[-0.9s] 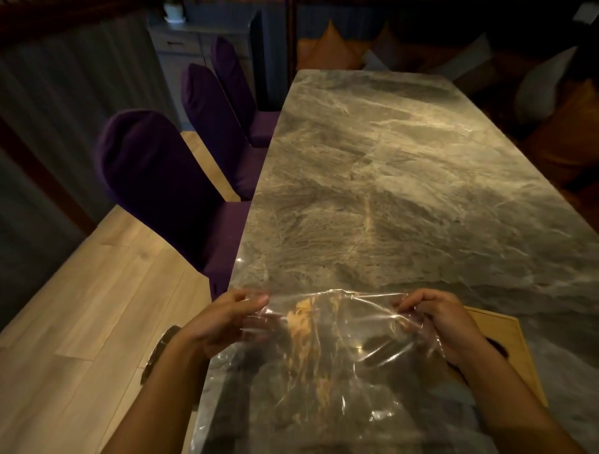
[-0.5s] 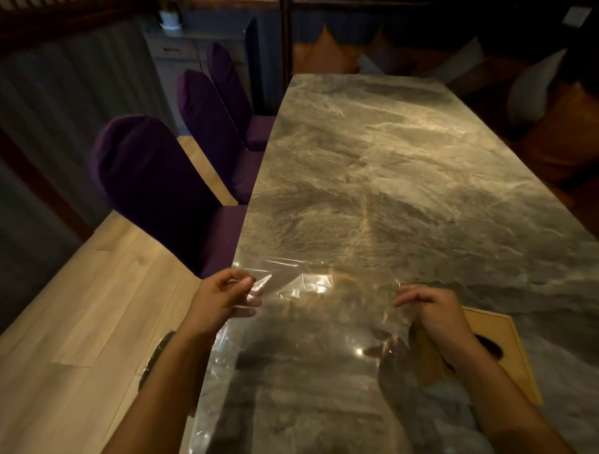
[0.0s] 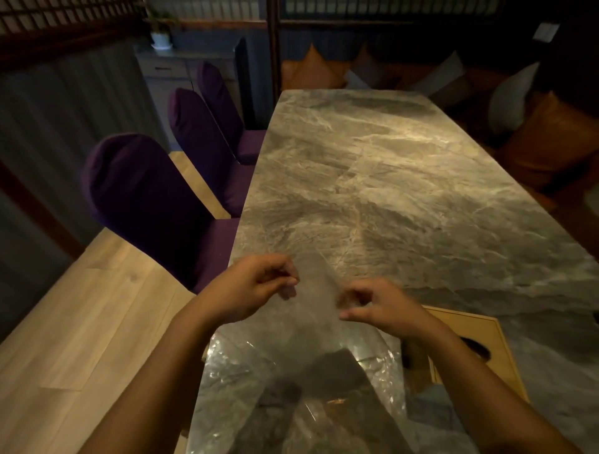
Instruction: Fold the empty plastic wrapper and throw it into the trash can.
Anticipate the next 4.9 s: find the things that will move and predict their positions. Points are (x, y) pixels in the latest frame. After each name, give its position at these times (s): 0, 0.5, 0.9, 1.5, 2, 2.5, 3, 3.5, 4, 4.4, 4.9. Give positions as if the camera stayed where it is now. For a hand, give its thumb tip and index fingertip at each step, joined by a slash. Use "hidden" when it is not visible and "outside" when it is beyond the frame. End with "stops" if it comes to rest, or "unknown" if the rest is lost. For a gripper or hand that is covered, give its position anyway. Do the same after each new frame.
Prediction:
clear plastic wrapper: (314, 328) (331, 297) (334, 304) (332, 311) (340, 365) (348, 358) (344, 324) (345, 333) (332, 340) (279, 337) (124, 339)
left hand: (296, 278)/(299, 283) (258, 262)/(277, 257) (297, 294)/(300, 298) (289, 289)/(295, 294) (269, 329)/(279, 337) (341, 367)/(343, 298) (324, 314)/(330, 310) (323, 317)/(327, 313) (296, 334)/(290, 324) (242, 330)/(240, 330) (95, 321)/(93, 316)
right hand: (337, 316)/(329, 302) (373, 291)/(376, 284) (377, 300)/(377, 294) (384, 312)/(377, 313) (406, 331)/(400, 336) (368, 334)/(340, 296) (365, 316)/(397, 243) (371, 325)/(372, 322) (351, 325)/(351, 323) (299, 323)/(302, 311) (155, 327)/(158, 324)

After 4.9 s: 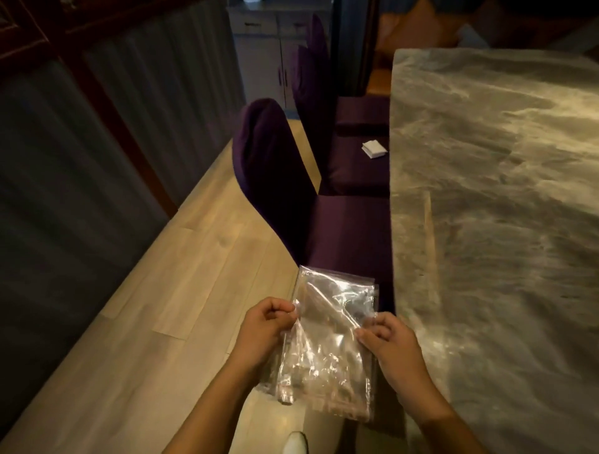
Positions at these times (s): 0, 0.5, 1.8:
clear plastic wrapper: (329, 342) (280, 345) (275, 352)
left hand: (297, 317)/(298, 312) (252, 334)/(253, 326) (272, 353)/(273, 346)
right hand: (356, 332)/(359, 329) (306, 336)/(308, 339) (283, 360)/(285, 362)

